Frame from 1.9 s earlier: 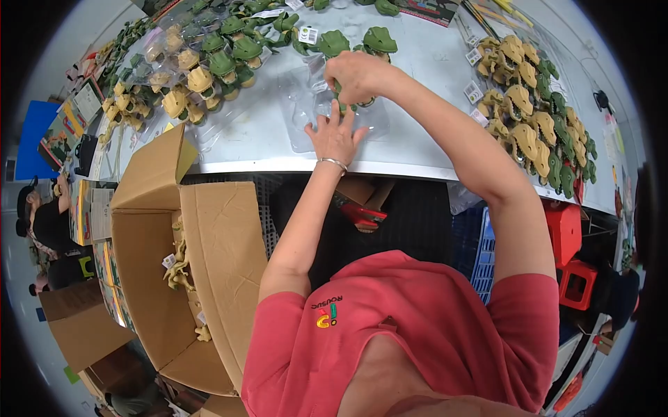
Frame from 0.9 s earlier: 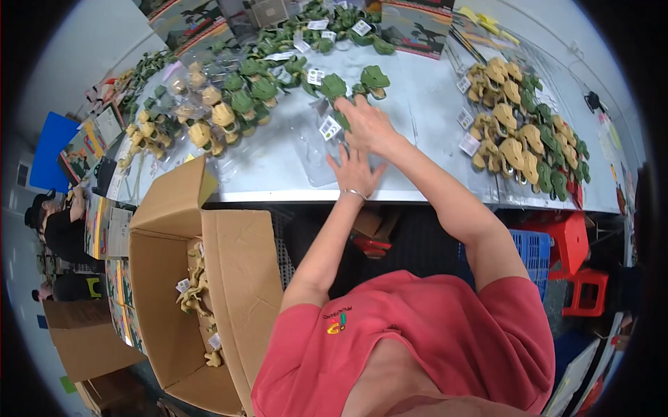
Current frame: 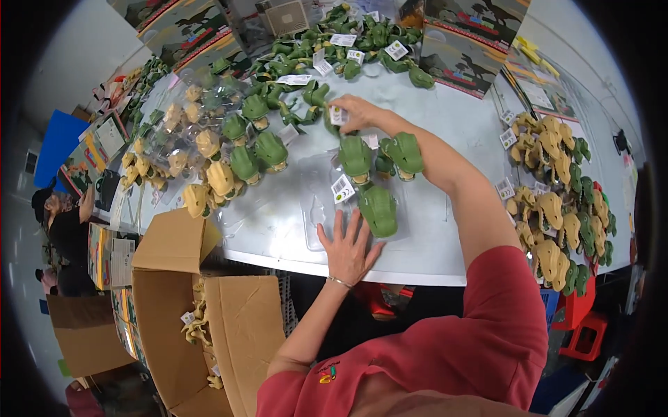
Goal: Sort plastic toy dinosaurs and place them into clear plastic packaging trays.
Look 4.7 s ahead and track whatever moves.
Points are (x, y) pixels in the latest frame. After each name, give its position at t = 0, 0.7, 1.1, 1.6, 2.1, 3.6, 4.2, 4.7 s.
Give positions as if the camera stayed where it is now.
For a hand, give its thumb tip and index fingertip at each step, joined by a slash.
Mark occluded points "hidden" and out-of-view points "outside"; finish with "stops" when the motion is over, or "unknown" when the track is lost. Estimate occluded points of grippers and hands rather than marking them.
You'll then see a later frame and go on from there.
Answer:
green toy dinosaur: (333, 118) (438, 196) stops
tan toy dinosaur: hidden hidden hidden hidden (204, 323) (325, 161) (334, 156) (341, 158)
left hand: (380, 244)/(370, 221) (288, 295)/(279, 286) (214, 314)/(211, 308) (257, 307)/(233, 301) (195, 331)/(203, 327) (339, 204)/(337, 184) (342, 193)/(343, 163) (353, 183)/(350, 170)
right hand: (343, 133)/(329, 106) (480, 165)/(489, 147) (461, 218)/(460, 202) (375, 277)/(372, 270) (344, 289)/(340, 283) (305, 165)/(309, 144) (309, 156)/(318, 140) (316, 164)/(330, 155)

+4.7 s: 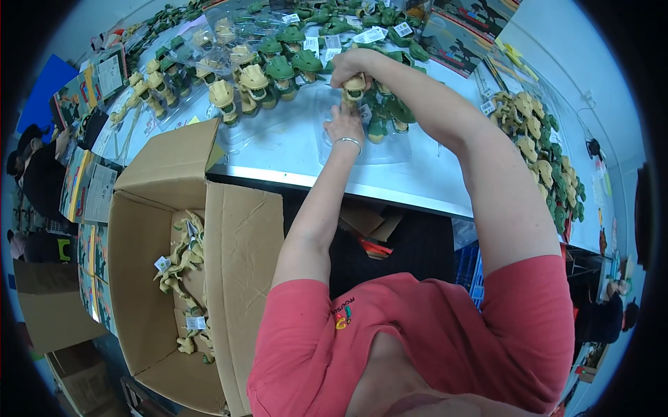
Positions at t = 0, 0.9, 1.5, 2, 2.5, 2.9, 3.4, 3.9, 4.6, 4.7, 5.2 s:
tan toy dinosaur: (354, 91) (327, 97) (336, 102) (353, 94) stops
tan toy dinosaur: hidden hidden hidden (206, 334) (226, 305) (158, 302) (241, 220) (338, 107) (324, 95) stops
left hand: (354, 123)/(352, 113) (335, 143)/(341, 126) (352, 146)/(346, 124) (174, 254)/(185, 252) (233, 301)/(226, 299) (157, 284)/(154, 272) (206, 207)/(203, 178) (319, 161)/(324, 159) (340, 133)/(333, 113) (339, 133)/(332, 112) (337, 132)/(329, 108)
right hand: (333, 90)/(345, 88) (343, 82)/(342, 70) (347, 94)/(343, 91) (358, 84)/(345, 64) (359, 140)/(350, 128) (289, 209)/(274, 199) (287, 216)/(274, 192) (353, 96)/(346, 88) (323, 79)/(323, 71) (324, 80)/(324, 71) (325, 91)/(328, 80)

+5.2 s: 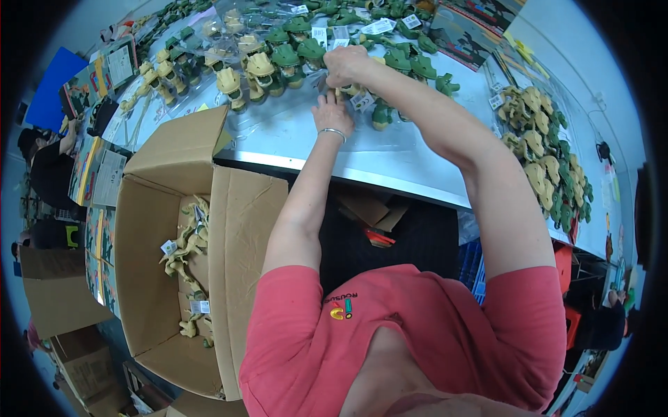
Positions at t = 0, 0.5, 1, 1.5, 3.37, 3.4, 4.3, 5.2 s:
tan toy dinosaur: (336, 83) (344, 66) stops
tan toy dinosaur: hidden hidden (238, 319) (182, 294) (347, 108) (348, 108) (375, 110) (360, 107)
left hand: (346, 120)/(339, 96) (327, 136)/(330, 117) (232, 306)/(225, 304) (178, 285)/(188, 281) (365, 149)/(362, 133) (365, 148)/(362, 132) (372, 137)/(365, 119) (365, 137)/(362, 125)
right hand: (334, 79)/(338, 68) (462, 78)/(452, 63) (391, 177)/(389, 174) (357, 202)/(355, 198) (355, 104)/(355, 86) (357, 102)/(357, 85) (359, 106)/(354, 97) (368, 104)/(364, 92)

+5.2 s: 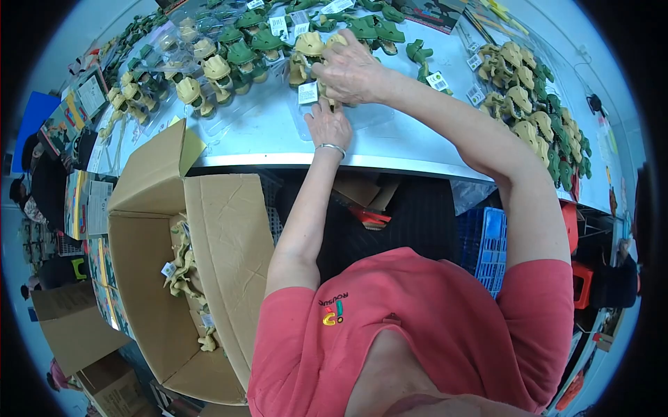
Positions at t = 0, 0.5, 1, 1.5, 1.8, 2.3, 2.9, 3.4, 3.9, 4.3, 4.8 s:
green toy dinosaur: (423, 63) (428, 72) (434, 81) (425, 119) (431, 139) (416, 128) (400, 82) (381, 70) (382, 80) (401, 72) (384, 70)
tan toy dinosaur: (328, 89) (321, 75) stops
left hand: (342, 118)/(337, 106) (341, 116)/(328, 102) (371, 141)/(369, 129) (406, 129)/(404, 120) (386, 136)/(398, 140) (368, 117)/(381, 126) (382, 130)/(376, 105) (389, 129)/(374, 95) (382, 133)/(370, 105) (367, 121)/(357, 109) (359, 95)/(351, 92)
right hand: (336, 84)/(330, 72) (393, 49)/(395, 30) (433, 86)/(438, 77) (433, 134)/(431, 128) (467, 137)/(480, 115) (452, 142)/(447, 118) (408, 92)/(412, 74) (387, 80)/(376, 61) (388, 87)/(374, 63) (408, 102)/(426, 56) (391, 87)/(381, 58)

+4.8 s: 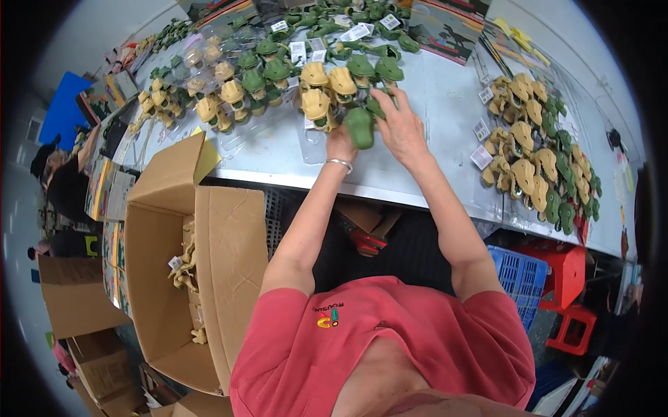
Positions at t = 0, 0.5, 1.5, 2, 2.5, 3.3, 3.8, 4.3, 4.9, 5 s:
tan toy dinosaur: hidden hidden hidden (143, 242) (238, 193) (258, 111) (273, 104) (294, 131) (284, 121) (288, 124)
left hand: (362, 125)/(357, 122) (366, 156)/(356, 143) (199, 329)/(207, 328) (162, 263)/(168, 252) (237, 206)/(239, 199) (316, 143)/(317, 139) (302, 136)/(308, 119) (319, 163)/(320, 152) (323, 164)/(321, 147) (320, 160)/(318, 143)
right hand: (386, 121)/(377, 92) (403, 161)/(409, 152) (389, 188)/(390, 186) (334, 196)/(330, 187) (227, 160)/(228, 123) (271, 100)/(266, 84) (285, 84)/(281, 68) (285, 113)/(282, 107) (284, 107)/(283, 94) (285, 112)/(285, 99)

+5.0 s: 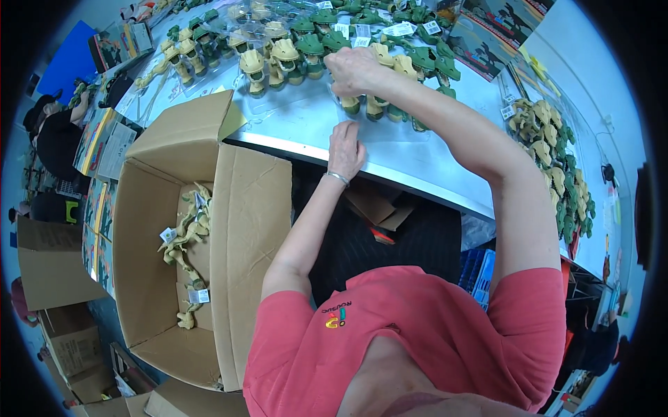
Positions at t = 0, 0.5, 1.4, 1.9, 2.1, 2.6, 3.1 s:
green toy dinosaur: (415, 121) (415, 121) (415, 121) (420, 107) (456, 107) (484, 101) (479, 95)
green toy dinosaur: (447, 93) (447, 93) (447, 93) (448, 100) (480, 102) (503, 103) (498, 98)
tan toy dinosaur: (404, 67) (404, 67) (404, 67) (410, 70) (447, 71) (484, 74) (483, 70)
tan toy dinosaur: (379, 51) (379, 51) (379, 51) (384, 56) (426, 56) (472, 58) (472, 55)
tan toy dinosaur: (376, 104) (376, 104) (388, 95) (391, 93) (433, 91) (469, 82) (464, 77)
tan toy dinosaur: (349, 94) (353, 92) (354, 93) (351, 89) (396, 84) (447, 69) (449, 66)
clear plastic tray: (384, 121) (384, 121) (384, 121) (400, 111) (435, 108) (470, 100) (465, 95)
green toy dinosaur: (422, 60) (422, 60) (422, 60) (428, 60) (462, 65) (499, 74) (498, 72)
green toy dinosaur: (447, 69) (447, 69) (447, 69) (451, 66) (481, 73) (512, 83) (511, 81)
left hand: (356, 141)/(358, 124) (349, 127)/(353, 108) (350, 130)/(353, 117) (344, 100)/(346, 100) (385, 93)/(384, 91) (437, 77)/(435, 77) (421, 104)/(413, 90)
right hand: (340, 83)/(339, 71) (350, 88)/(345, 74) (351, 91)/(352, 71) (430, 151)/(440, 137) (435, 150)/(450, 137) (450, 185)/(461, 174) (601, 233)/(606, 227)

